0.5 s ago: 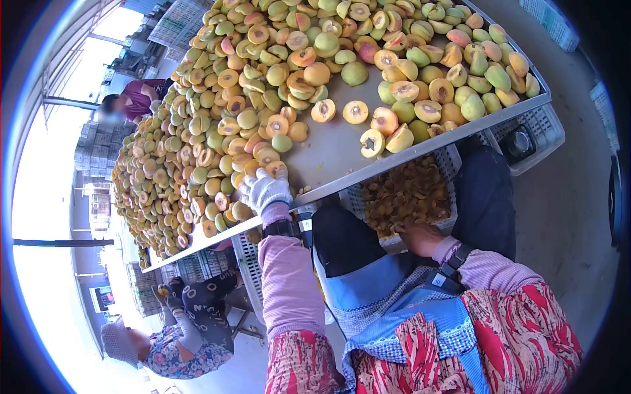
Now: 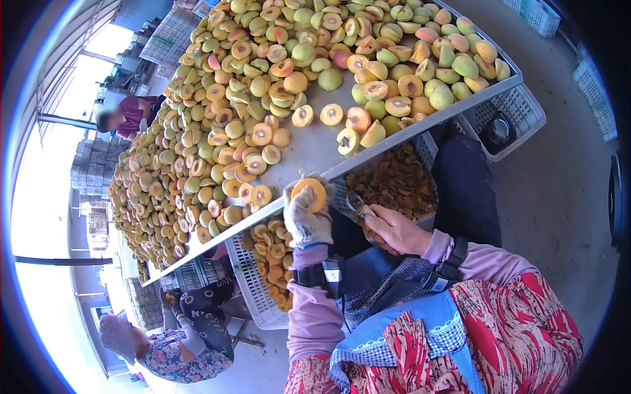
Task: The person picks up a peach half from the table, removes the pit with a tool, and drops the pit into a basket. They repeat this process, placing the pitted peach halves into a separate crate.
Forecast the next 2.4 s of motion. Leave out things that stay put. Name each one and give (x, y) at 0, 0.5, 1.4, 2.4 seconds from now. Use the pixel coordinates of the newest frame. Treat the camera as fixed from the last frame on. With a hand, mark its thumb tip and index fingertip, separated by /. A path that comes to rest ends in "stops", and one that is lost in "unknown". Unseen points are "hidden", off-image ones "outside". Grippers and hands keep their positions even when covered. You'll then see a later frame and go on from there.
yellow peach half: (309, 194) (344, 202) (350, 200) (358, 204)
left hand: (306, 190)/(303, 181) (319, 196)/(333, 188) (335, 183)/(345, 179) (338, 192)/(353, 190)
right hand: (367, 219)/(369, 227) (362, 222)/(365, 215) (365, 216)/(366, 206) (368, 217)/(374, 214)

